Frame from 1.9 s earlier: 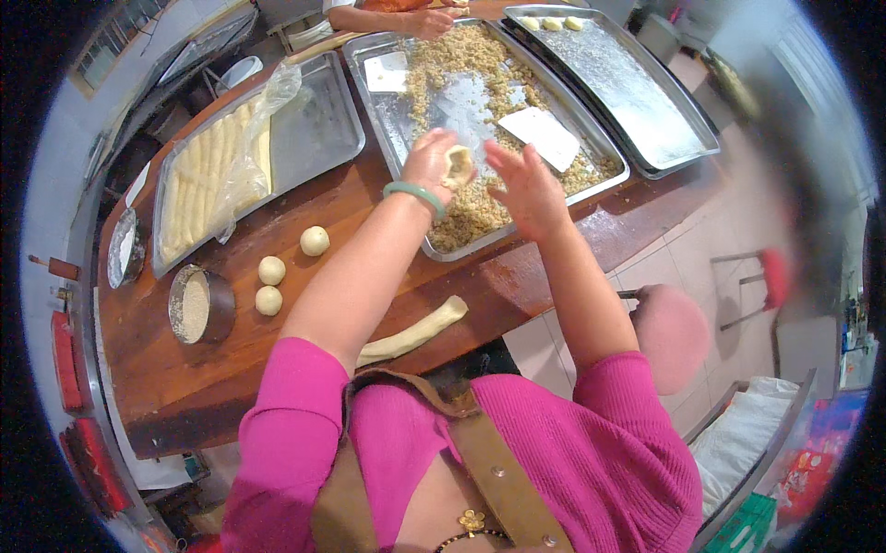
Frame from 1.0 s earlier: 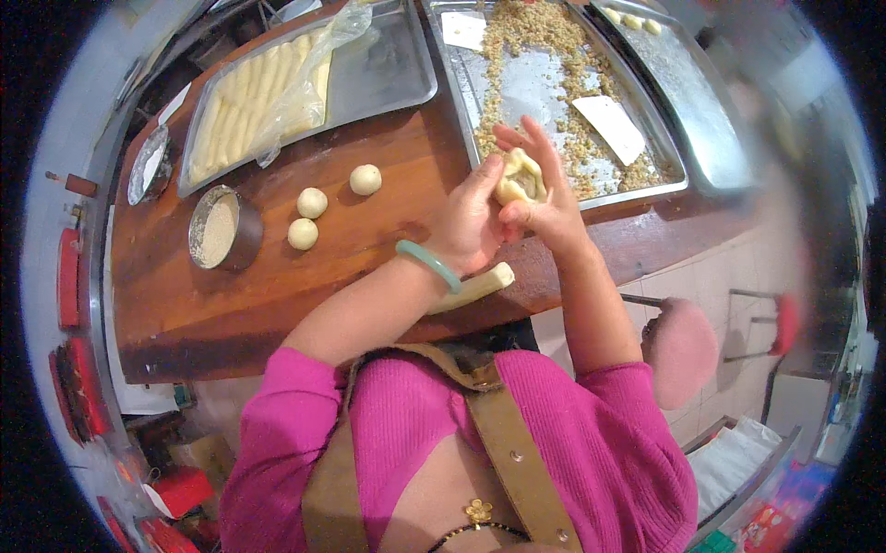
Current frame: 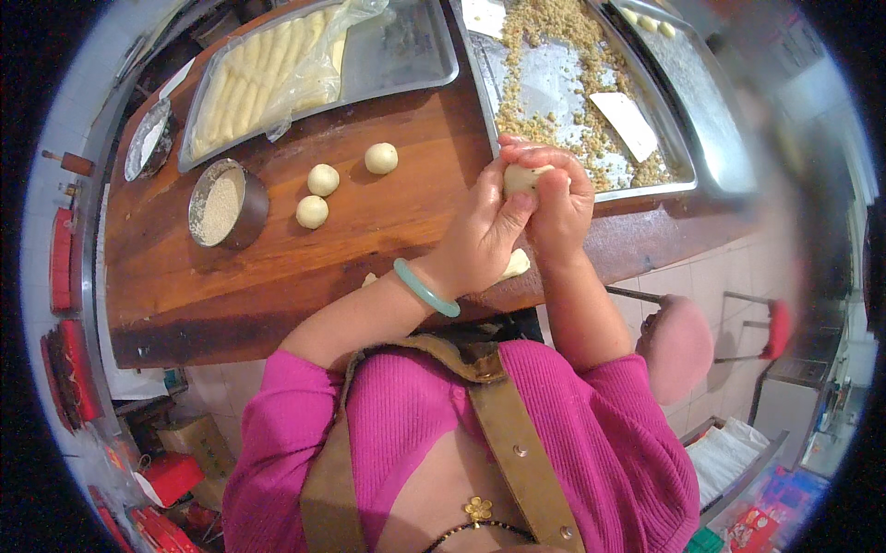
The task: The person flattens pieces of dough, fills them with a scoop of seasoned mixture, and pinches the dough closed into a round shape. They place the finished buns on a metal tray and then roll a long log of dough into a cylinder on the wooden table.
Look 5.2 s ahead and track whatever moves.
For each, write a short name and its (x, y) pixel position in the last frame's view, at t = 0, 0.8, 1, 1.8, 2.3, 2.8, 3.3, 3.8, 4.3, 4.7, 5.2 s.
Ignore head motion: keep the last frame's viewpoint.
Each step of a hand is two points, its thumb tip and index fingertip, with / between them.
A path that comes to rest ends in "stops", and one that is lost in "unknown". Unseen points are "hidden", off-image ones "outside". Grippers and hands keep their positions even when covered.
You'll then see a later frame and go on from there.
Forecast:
filled dough bun: (525, 178) (531, 191) (538, 192) (536, 208) (538, 210) (536, 193) (519, 182) (478, 169) (443, 185) (423, 188) (418, 189)
left hand: (520, 189)/(534, 162) (540, 215)/(526, 169) (534, 216)/(526, 179) (546, 240)/(548, 197) (532, 206)/(538, 201) (557, 207)/(542, 172) (550, 217)/(524, 160) (467, 147)/(478, 142) (394, 143)/(456, 149) (388, 151)/(437, 159) (381, 162)/(422, 162)
right hand: (537, 170)/(519, 156) (553, 178)/(524, 170) (546, 200)/(512, 188) (597, 191)/(499, 163) (599, 197)/(508, 164) (600, 171)/(528, 161) (559, 172)/(528, 139) (503, 176)/(504, 155) (473, 186)/(479, 173) (444, 193)/(453, 175) (438, 191)/(446, 176)

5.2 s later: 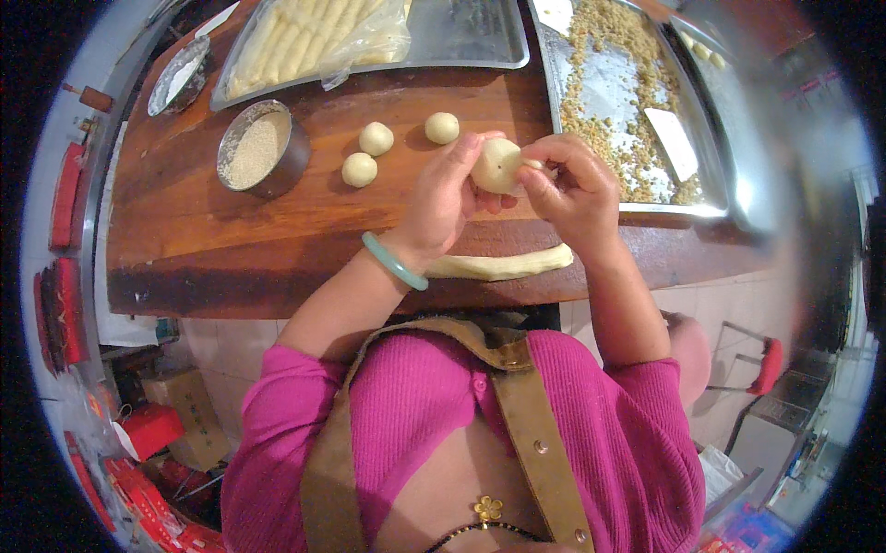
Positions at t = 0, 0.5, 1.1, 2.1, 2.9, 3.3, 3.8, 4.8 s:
filled dough bun: (497, 165) (495, 159) (485, 162) (509, 180) (740, 175) hidden hidden (751, 195)
round dough bun: (442, 129) (442, 129) (442, 129) (442, 129) (442, 129) (442, 129) (442, 129) (763, 199)
round dough bun: (359, 170) (359, 170) (359, 170) (359, 170) (359, 170) (359, 170) (382, 157) (319, 172)
left hand: (464, 129)/(502, 138) (453, 128)/(490, 135) (456, 134)/(487, 149) (491, 136)/(507, 141) (540, 173)/(542, 160) (520, 183)/(524, 177) (396, 163)/(379, 131) (332, 177)/(317, 166)
right hand: (519, 170)/(530, 157) (522, 172)/(529, 158) (512, 169)/(518, 153) (541, 183)/(510, 157) (743, 186)/(746, 175) (723, 170)/(724, 168) (469, 128)/(460, 115) (763, 199)/(768, 191)

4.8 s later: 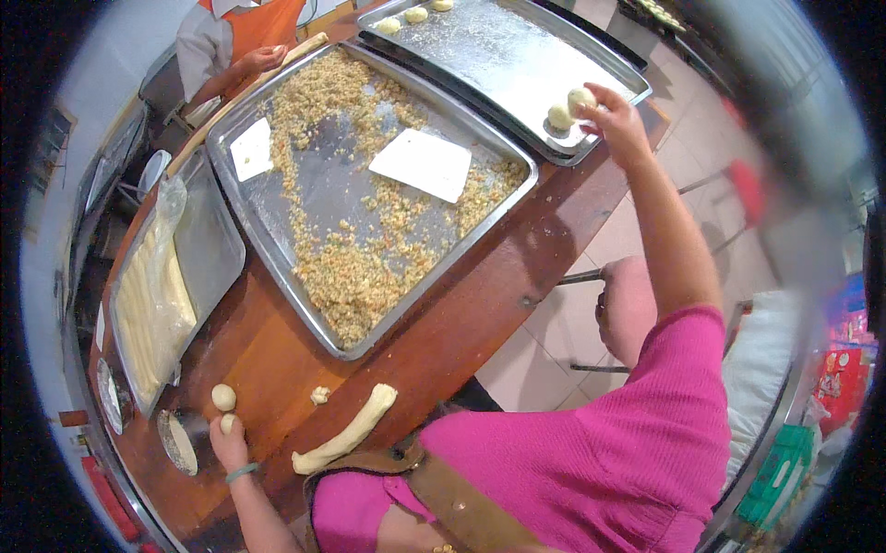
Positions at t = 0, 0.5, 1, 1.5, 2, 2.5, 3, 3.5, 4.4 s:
round dough bun: (227, 423) (321, 263) (513, 183) (621, 68) (596, 88) (596, 88) (596, 88) (596, 88) hidden
round dough bun: (223, 397) (223, 397) (223, 397) (224, 399) (225, 402) (268, 357) (342, 312) (614, 65) hidden
left hand: (236, 421)/(225, 416) (301, 274)/(303, 248) (498, 205)/(482, 158) (210, 343)/(198, 326) (231, 408)/(213, 389) (320, 352)/(244, 304) (305, 306)/(356, 270) (332, 284)/(334, 275) (266, 401)/(262, 389)
right hand: (579, 105)/(583, 85) (567, 79)/(573, 57) (538, 192)/(494, 167) (620, 73)/(620, 61) (585, 67)/(590, 52) (367, 322)/(342, 293) (384, 325)/(337, 261) (620, 74)/(621, 56) (504, 143)/(493, 124)

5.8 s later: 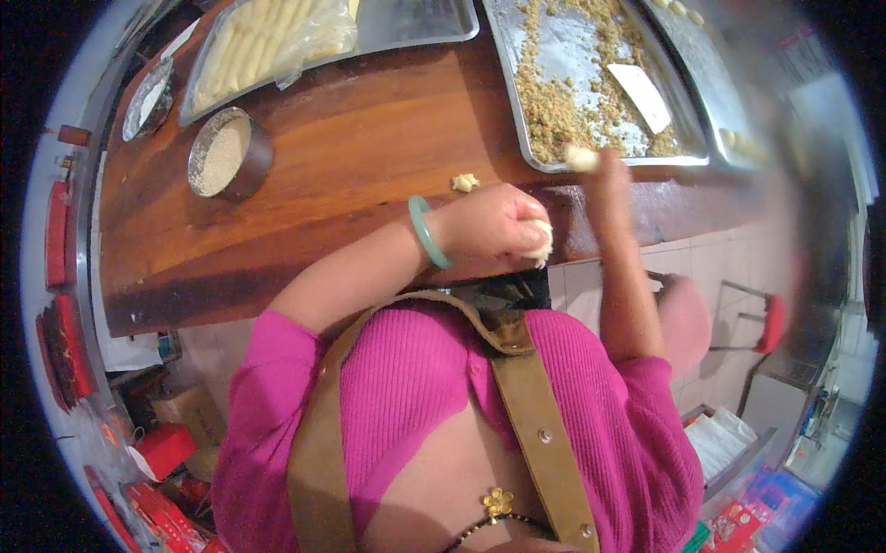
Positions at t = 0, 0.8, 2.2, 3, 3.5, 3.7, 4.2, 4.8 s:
long dough log: (537, 242) (490, 227) stops
dough piece for a bun wrapper: (581, 159) (427, 163) hidden (430, 185) (348, 124) (483, 172) (524, 144) (527, 96)
left hand: (545, 233)/(546, 239) (430, 163)/(434, 152) (473, 203)/(469, 137) (430, 191)/(420, 152) (364, 131)/(360, 126) (469, 165)/(467, 163) (529, 140)/(544, 120) (530, 77)/(537, 68)
right hand: (578, 167)/(594, 163) (472, 175)/(465, 152) (534, 152)/(542, 126) (559, 106)/(560, 108) (562, 98)/(575, 97) (599, 89)/(597, 87) (595, 73)/(583, 83) (570, 116)/(585, 98)

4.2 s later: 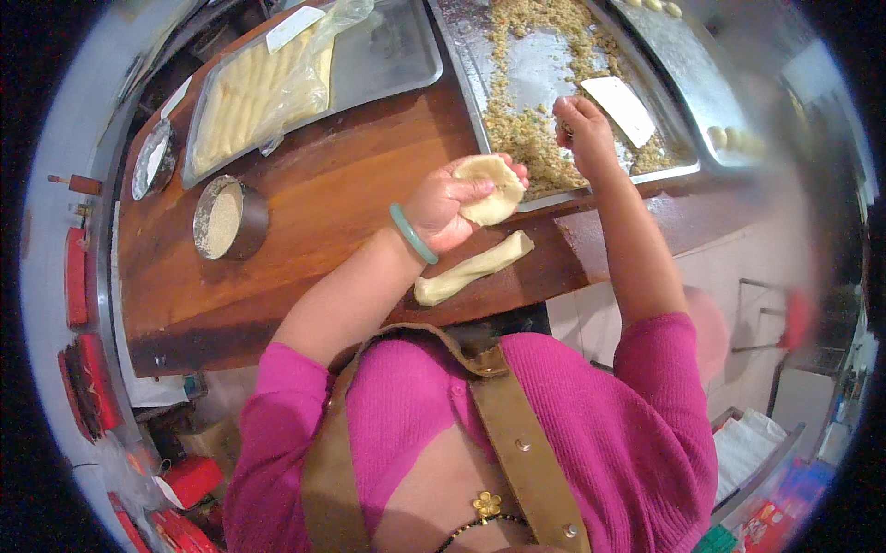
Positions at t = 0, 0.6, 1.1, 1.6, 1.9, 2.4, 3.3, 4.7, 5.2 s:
dough piece for a bun wrapper: (489, 189) (494, 134) (511, 117) (518, 116) (501, 126) (500, 132) (522, 137) (543, 157) (526, 186)
scoop of seasoned filling: (565, 131) (556, 133) (523, 127) (516, 128) (512, 128) (500, 131) (521, 136) hidden hidden
left hand: (491, 185)/(508, 160) (493, 115)/(502, 102) (505, 83)/(513, 90) (514, 91)/(513, 95) (501, 92)/(502, 95) (488, 98)/(510, 105) (534, 108)/(538, 112) (508, 125)/(551, 149) (509, 155)/(539, 153)
right hand: (562, 97)/(553, 109) (544, 145)/(559, 123) (516, 142)/(523, 118) (514, 141)/(517, 121) (512, 140)/(517, 121) (549, 128)/(553, 112) (555, 119)/(558, 90) (516, 167)/(524, 126) (532, 155)/(518, 140)

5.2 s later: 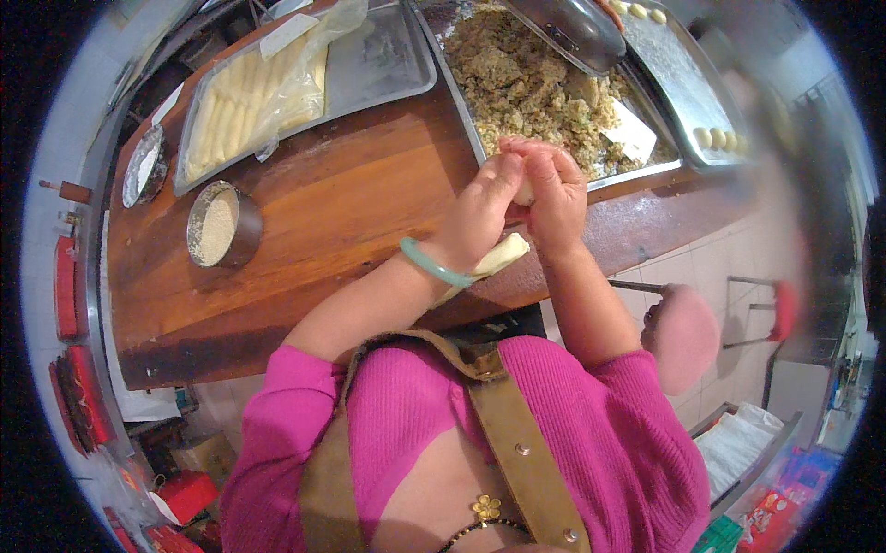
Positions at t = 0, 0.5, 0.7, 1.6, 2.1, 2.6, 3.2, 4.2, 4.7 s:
dough piece for a bun wrapper: (525, 187) (528, 172) (528, 171) (533, 187) (536, 192) (534, 207) (537, 201) (525, 204) (516, 202)
left hand: (509, 156)/(535, 155) (515, 180)/(534, 151) (520, 181)/(532, 160) (537, 213)/(526, 171) (535, 221)/(525, 170) (537, 245)/(535, 191) (524, 227)/(526, 181) (524, 257)/(514, 185) (529, 248)/(503, 166)
right hand: (530, 156)/(516, 143) (546, 174)/(525, 132) (536, 173)/(520, 151) (564, 189)/(516, 158) (576, 214)/(504, 147) (569, 206)/(506, 175) (543, 215)/(500, 192) (535, 219)/(491, 193) (549, 207)/(490, 182)

